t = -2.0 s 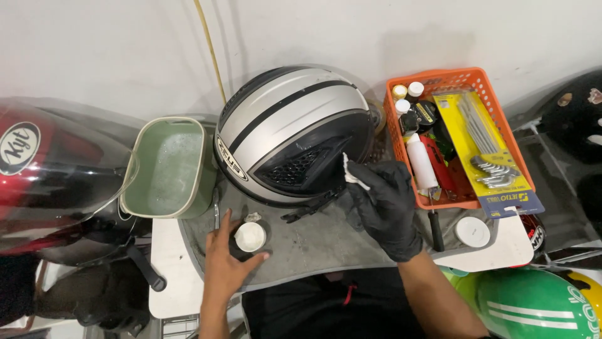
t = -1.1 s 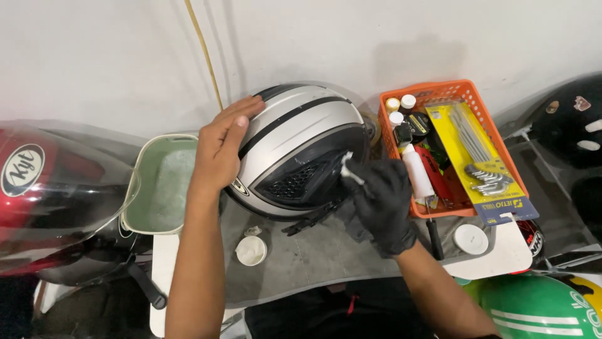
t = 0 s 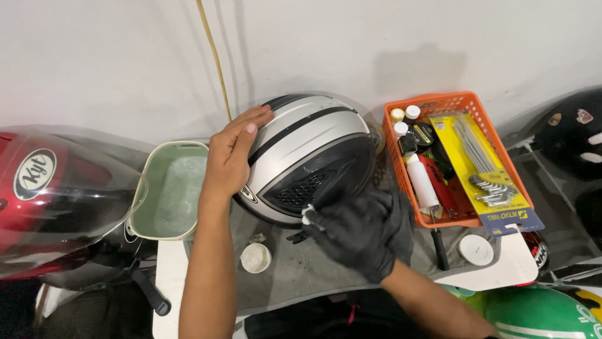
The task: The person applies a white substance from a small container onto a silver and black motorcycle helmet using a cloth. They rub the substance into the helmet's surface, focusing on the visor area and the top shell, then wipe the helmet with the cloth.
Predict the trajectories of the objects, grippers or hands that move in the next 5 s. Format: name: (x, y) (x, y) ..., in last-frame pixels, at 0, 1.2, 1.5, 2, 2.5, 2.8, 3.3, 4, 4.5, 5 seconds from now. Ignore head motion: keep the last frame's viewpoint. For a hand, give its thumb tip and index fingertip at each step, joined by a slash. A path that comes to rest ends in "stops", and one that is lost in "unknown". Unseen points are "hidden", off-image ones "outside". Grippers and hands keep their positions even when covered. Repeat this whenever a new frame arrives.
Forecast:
small white cloth wad: (309, 217) (329, 207) (327, 202) (323, 203) (348, 172) (349, 170) (316, 219) (346, 200) (349, 198) (364, 179)
right hand: (305, 224)/(312, 217) (329, 218)/(330, 199) (327, 212)/(326, 201) (329, 219)/(320, 207) (347, 182)/(348, 170) (348, 179)/(349, 168) (317, 229)/(312, 222) (333, 209)/(335, 205) (365, 193)/(366, 189) (371, 185)/(372, 186)

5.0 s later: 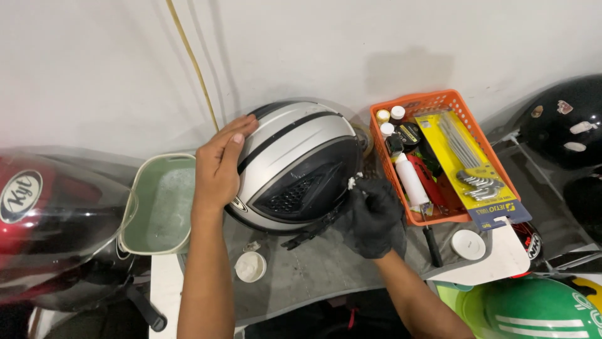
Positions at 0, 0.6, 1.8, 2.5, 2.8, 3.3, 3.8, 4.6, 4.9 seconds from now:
small white cloth wad: (354, 181) (351, 185) (344, 197) (356, 182) (361, 197) (354, 189) (354, 188) (358, 183) (350, 199)
right hand: (361, 187)/(362, 187) (336, 217)/(339, 215) (353, 195)/(356, 194) (339, 200)/(346, 195) (361, 202)/(367, 190) (353, 191)/(359, 180) (351, 188)/(356, 181) (352, 182)/(358, 178) (349, 199)/(353, 195)

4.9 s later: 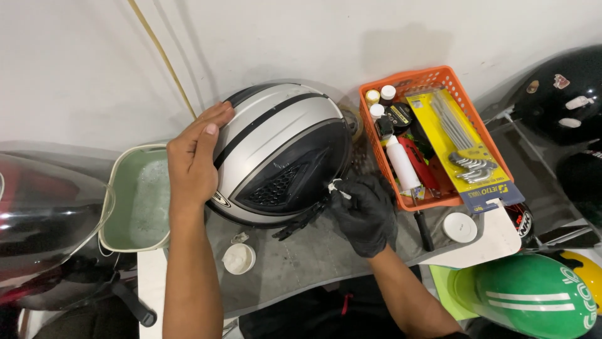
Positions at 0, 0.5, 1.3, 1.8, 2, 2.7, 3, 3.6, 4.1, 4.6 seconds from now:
small white cloth wad: (337, 188) (332, 190) (347, 173) (337, 181) (340, 177) (333, 200) (340, 190) (338, 191) (306, 200) (269, 177)
right hand: (335, 188)/(339, 184) (334, 191)/(339, 192) (348, 170)/(351, 170) (340, 181)/(344, 179) (343, 177)/(347, 172) (331, 198)/(333, 187) (338, 189)/(342, 180) (340, 185)/(340, 181) (310, 205)/(309, 190) (274, 187)/(270, 170)

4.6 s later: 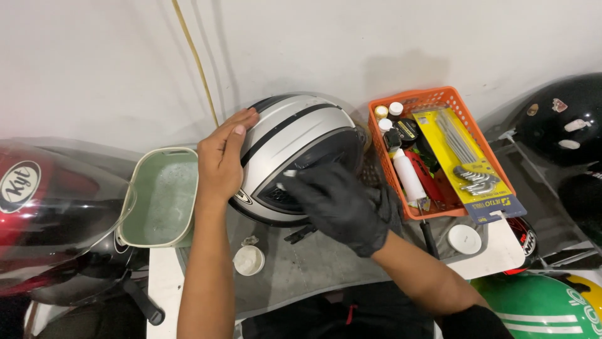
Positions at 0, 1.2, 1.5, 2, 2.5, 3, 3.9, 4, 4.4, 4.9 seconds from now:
small white cloth wad: (289, 175) (297, 168) (295, 171) (294, 174) (300, 160) (305, 161) (311, 154) stops
right hand: (293, 184)/(290, 168) (308, 177)/(299, 161) (304, 177)/(297, 156) (301, 173)/(294, 146) (309, 163)/(302, 153) (303, 161)/(303, 152) (315, 185)/(309, 153) (317, 187)/(310, 154) (319, 186)/(311, 161) (318, 186)/(312, 161)

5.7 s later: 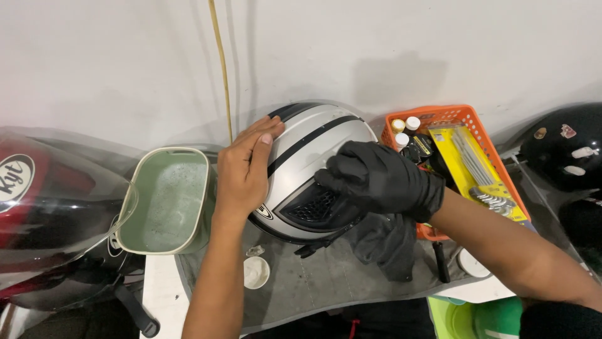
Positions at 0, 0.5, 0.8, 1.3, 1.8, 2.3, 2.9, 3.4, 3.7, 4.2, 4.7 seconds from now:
small white cloth wad: (328, 169) (329, 170) (367, 147) (325, 179) (341, 184) (356, 189) (365, 174) (346, 182) (366, 169) (364, 173) (348, 221)
left hand: (263, 134)/(283, 127) (263, 135)/(283, 127) (264, 134)/(283, 126) (262, 134)/(282, 127) (263, 135)/(283, 128) (262, 136)/(282, 130) (262, 137)/(281, 130) (262, 136)/(282, 130) (261, 136)/(281, 129) (260, 136)/(280, 128) (247, 145)/(264, 138)
right hand: (324, 192)/(326, 168) (342, 201)/(327, 181) (376, 153)/(376, 141) (327, 189)/(334, 183) (309, 200)/(298, 188) (361, 203)/(353, 188) (371, 184)/(365, 168) (350, 188)/(345, 177) (373, 177)/(372, 167) (363, 180)/(368, 169) (345, 238)/(348, 233)

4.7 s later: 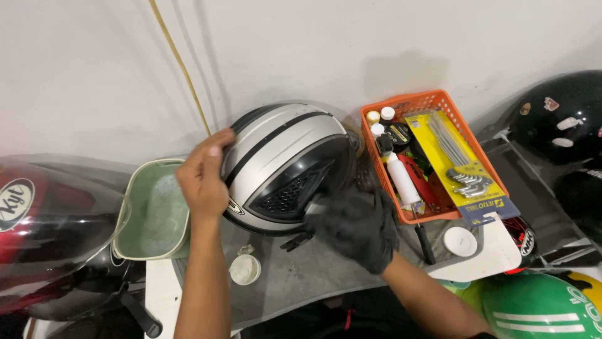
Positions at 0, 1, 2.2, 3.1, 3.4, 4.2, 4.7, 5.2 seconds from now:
small white cloth wad: (313, 208) (314, 247) hidden hidden hidden hidden hidden hidden
dark gray cloth: (380, 212) (361, 220) (324, 206) (370, 263) (359, 262) (361, 253) (359, 254) (368, 247)
left hand: (214, 146)/(231, 139) (274, 254)/(265, 245) (260, 222)/(270, 202) (329, 249)/(328, 265) (359, 274)/(349, 228) (338, 262)/(341, 233) (333, 260)/(341, 236) (343, 254)/(331, 212)
right hand: (314, 224)/(315, 219) (367, 259)/(362, 221) (284, 241)/(291, 206) (403, 241)/(405, 216) (388, 250)/(381, 234) (364, 286)/(370, 205) (352, 270)/(343, 250) (383, 233)/(379, 219)

